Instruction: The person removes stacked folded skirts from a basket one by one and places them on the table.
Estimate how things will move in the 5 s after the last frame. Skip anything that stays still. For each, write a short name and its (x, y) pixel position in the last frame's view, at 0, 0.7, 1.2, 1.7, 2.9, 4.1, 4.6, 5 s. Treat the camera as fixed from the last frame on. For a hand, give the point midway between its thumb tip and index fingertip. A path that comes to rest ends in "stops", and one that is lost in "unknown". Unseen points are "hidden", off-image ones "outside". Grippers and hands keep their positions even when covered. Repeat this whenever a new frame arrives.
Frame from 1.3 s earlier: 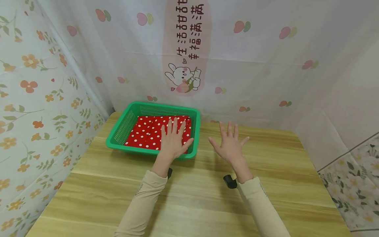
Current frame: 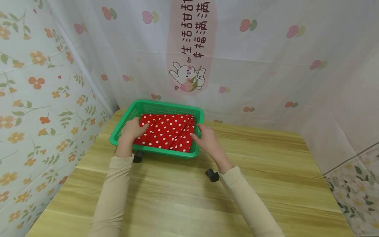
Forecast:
red polka-dot skirt: (165, 132) (165, 132) (165, 132) (163, 131) (163, 130) (164, 129) (167, 122) (168, 119)
left hand: (144, 123) (140, 127) (140, 132) (139, 129) (143, 129) unknown
right hand: (195, 130) (184, 132) (182, 133) (184, 130) (184, 129) (185, 127) (189, 119) (192, 115)

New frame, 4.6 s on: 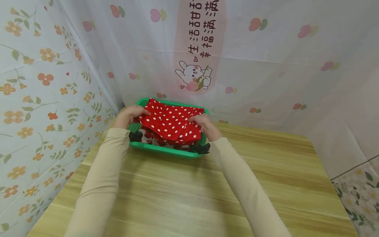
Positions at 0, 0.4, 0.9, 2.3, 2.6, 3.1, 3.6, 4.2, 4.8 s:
red polka-dot skirt: (172, 122) (173, 118) (178, 107) (236, 122) (245, 127) (256, 134) (259, 138) (258, 145) (253, 150)
left hand: (150, 113) (151, 107) (156, 96) (206, 109) (214, 113) (225, 120) (228, 126) (229, 136) (227, 142)
right hand: (193, 119) (197, 114) (204, 104) (264, 118) (274, 124) (285, 132) (288, 136) (284, 143) (277, 147)

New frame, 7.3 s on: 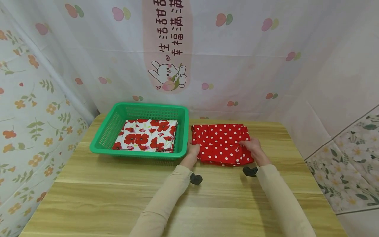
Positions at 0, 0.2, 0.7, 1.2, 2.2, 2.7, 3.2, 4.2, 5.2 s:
left hand: (198, 143) (198, 142) (199, 138) (208, 134) (198, 122) (183, 118) (161, 114) (135, 119) (125, 124)
right hand: (244, 141) (245, 141) (250, 138) (248, 131) (229, 121) (217, 119) (205, 120) (184, 121) (171, 124)

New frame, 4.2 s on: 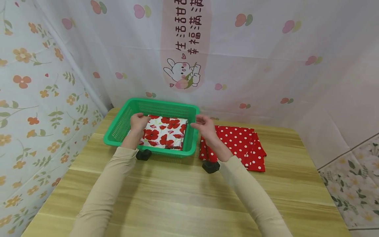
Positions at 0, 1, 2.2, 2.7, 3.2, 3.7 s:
left hand: (147, 115) (137, 119) (135, 126) (134, 128) unknown
right hand: (196, 120) (182, 122) (180, 128) stops

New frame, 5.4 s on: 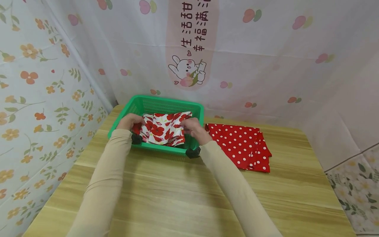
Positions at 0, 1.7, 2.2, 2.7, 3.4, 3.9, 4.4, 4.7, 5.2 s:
white skirt with red flowers: (163, 128) (163, 124) (159, 121) (153, 124) (142, 138) (135, 153) (128, 170) (128, 177) (134, 182)
left hand: (144, 125) (147, 120) (141, 113) (135, 118) (120, 132) (109, 148) (102, 166) (101, 173) (109, 179)
right hand: (181, 124) (182, 120) (182, 115) (180, 117) (174, 134) (166, 149) (160, 168) (161, 177) (166, 183)

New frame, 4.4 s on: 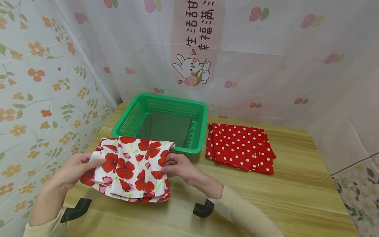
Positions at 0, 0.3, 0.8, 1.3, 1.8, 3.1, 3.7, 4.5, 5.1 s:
white skirt with red flowers: (131, 169) (130, 175) (137, 180) (140, 181) (142, 182) stops
left hand: (106, 163) (104, 171) (112, 176) (117, 177) (120, 178) (116, 178) (115, 176) (118, 162) (122, 150)
right hand: (162, 167) (163, 176) (168, 182) (170, 184) (172, 186) (175, 188) (178, 186) (178, 174) (178, 165)

